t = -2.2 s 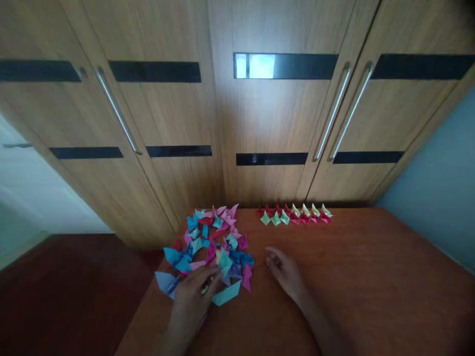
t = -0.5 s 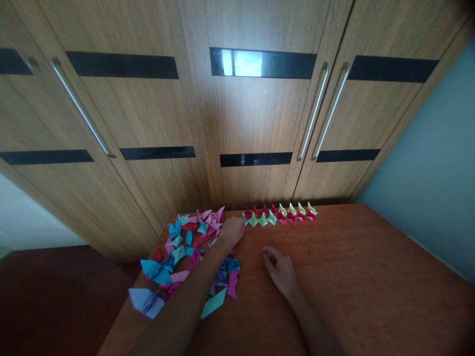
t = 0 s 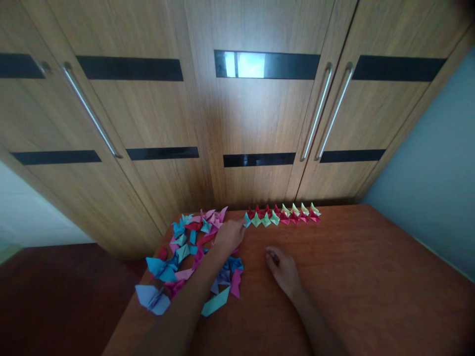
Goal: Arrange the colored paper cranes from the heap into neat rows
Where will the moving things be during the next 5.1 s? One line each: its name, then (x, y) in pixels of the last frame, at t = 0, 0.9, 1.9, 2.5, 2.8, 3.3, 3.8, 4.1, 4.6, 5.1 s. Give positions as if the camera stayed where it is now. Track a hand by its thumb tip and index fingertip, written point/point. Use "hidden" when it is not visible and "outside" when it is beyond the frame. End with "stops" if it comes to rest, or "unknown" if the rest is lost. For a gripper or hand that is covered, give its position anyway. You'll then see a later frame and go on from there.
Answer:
blue paper crane: (236, 264) (236, 264) (244, 266) (251, 281) (255, 287) (264, 279) (254, 236) (255, 233) (253, 232) (251, 231)
right hand: (270, 256)/(265, 250) (252, 273)/(246, 266) (252, 264)/(249, 267) (259, 273)/(258, 277) (260, 274)/(260, 278) (266, 265)/(262, 267) (270, 253)/(267, 255) (269, 254)/(266, 257) (269, 254)/(266, 257) (266, 259)/(263, 262)

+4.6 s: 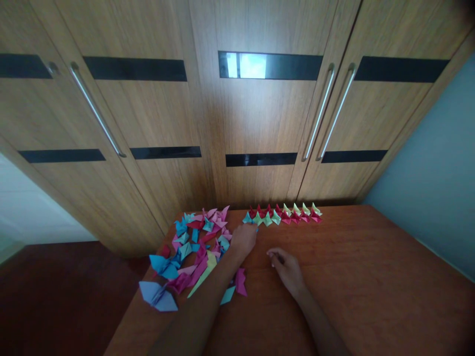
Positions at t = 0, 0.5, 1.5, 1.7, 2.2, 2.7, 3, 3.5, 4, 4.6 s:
blue paper crane: hidden hidden hidden hidden hidden (174, 264) (174, 264) (175, 266) (174, 275) (258, 267)
left hand: (255, 231)/(255, 233) (230, 272)/(237, 265) (186, 327)/(199, 316) (190, 325)/(201, 314) (192, 315)/(201, 301) (175, 263)/(175, 255) (181, 268)/(182, 256) (182, 262)/(185, 262) (189, 263)/(194, 260) (251, 262)/(255, 261)
right hand: (271, 253)/(267, 256) (268, 257)/(264, 260) (266, 262)/(262, 265) (266, 263)/(262, 265) (267, 263)/(262, 265) (267, 263)/(263, 266) (267, 263)/(262, 265) (266, 263)/(262, 265) (266, 262)/(262, 265) (266, 261)/(263, 261)

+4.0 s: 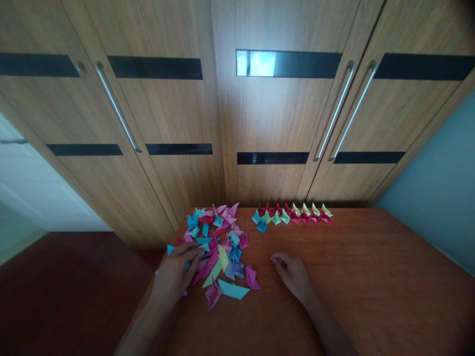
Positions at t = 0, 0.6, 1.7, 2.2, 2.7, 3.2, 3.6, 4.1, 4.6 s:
blue paper crane: (189, 264) (269, 263) (275, 235) (275, 225) stops
left hand: (202, 254)/(206, 252) (262, 257)/(265, 257) (273, 242)/(276, 242) (274, 228)/(275, 231) (276, 228)/(276, 230) (245, 233)/(250, 230) (229, 247)/(238, 243) (230, 251)/(236, 253) (232, 256)/(237, 258)
right hand: (275, 259)/(271, 261) (277, 257)/(273, 257) (290, 246)/(289, 239) (289, 248)/(285, 241) (287, 247)/(285, 242) (287, 248)/(284, 243) (286, 250)/(283, 246) stops

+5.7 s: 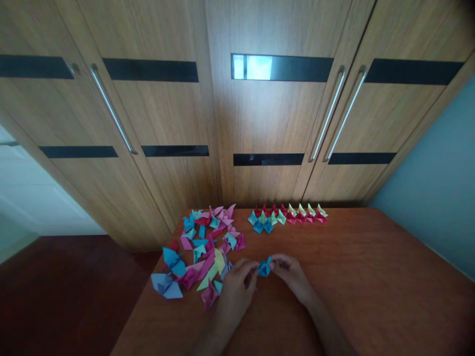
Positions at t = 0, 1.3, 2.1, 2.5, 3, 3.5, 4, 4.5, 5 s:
blue paper crane: (264, 267) (282, 225) stops
left hand: (255, 272)/(263, 268) (280, 230)/(282, 232) unknown
right hand: (270, 264)/(268, 267) (293, 248)/(288, 248) (292, 248)/(288, 249) (276, 257)/(271, 260) (270, 261)/(266, 265) stops

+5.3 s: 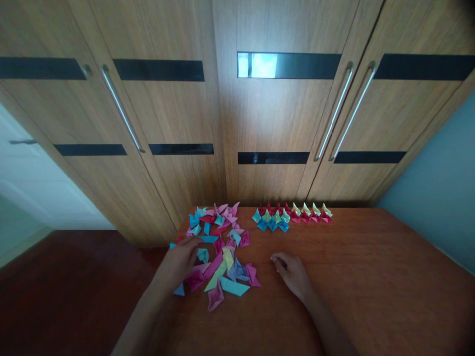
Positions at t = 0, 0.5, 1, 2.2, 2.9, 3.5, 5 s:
mint green paper crane: (203, 255) (203, 255) (209, 254) (212, 248) hidden hidden hidden
left hand: (197, 249)/(206, 243) (192, 264)/(200, 256) (201, 263)/(209, 257) (209, 247)/(213, 248) (222, 239)/(224, 237) (232, 240)/(240, 234) (235, 243)/(243, 235)

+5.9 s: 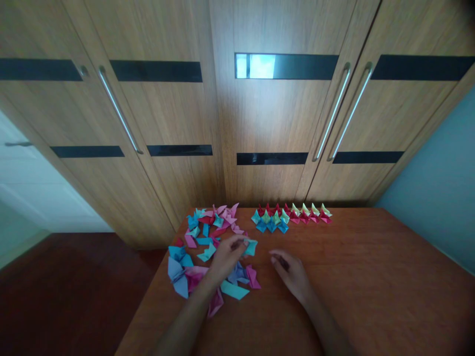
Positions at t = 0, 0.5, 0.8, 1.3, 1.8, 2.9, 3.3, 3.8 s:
light teal paper crane: (250, 247) (264, 268) (269, 264) (283, 262) (300, 241) (296, 224) stops
left hand: (248, 242)/(251, 241) (263, 256)/(266, 262) (264, 268)/(267, 262) (274, 272)/(283, 264) (296, 248)/(300, 250) (296, 235)/(296, 233) (230, 245)/(234, 241) (201, 251)/(206, 247)
right hand: (273, 259)/(269, 255) (269, 265)/(268, 268) (276, 261)/(276, 266) (288, 254)/(285, 255) (312, 242)/(307, 242) (305, 243)/(300, 245) (283, 252)/(279, 255) (278, 257)/(274, 261)

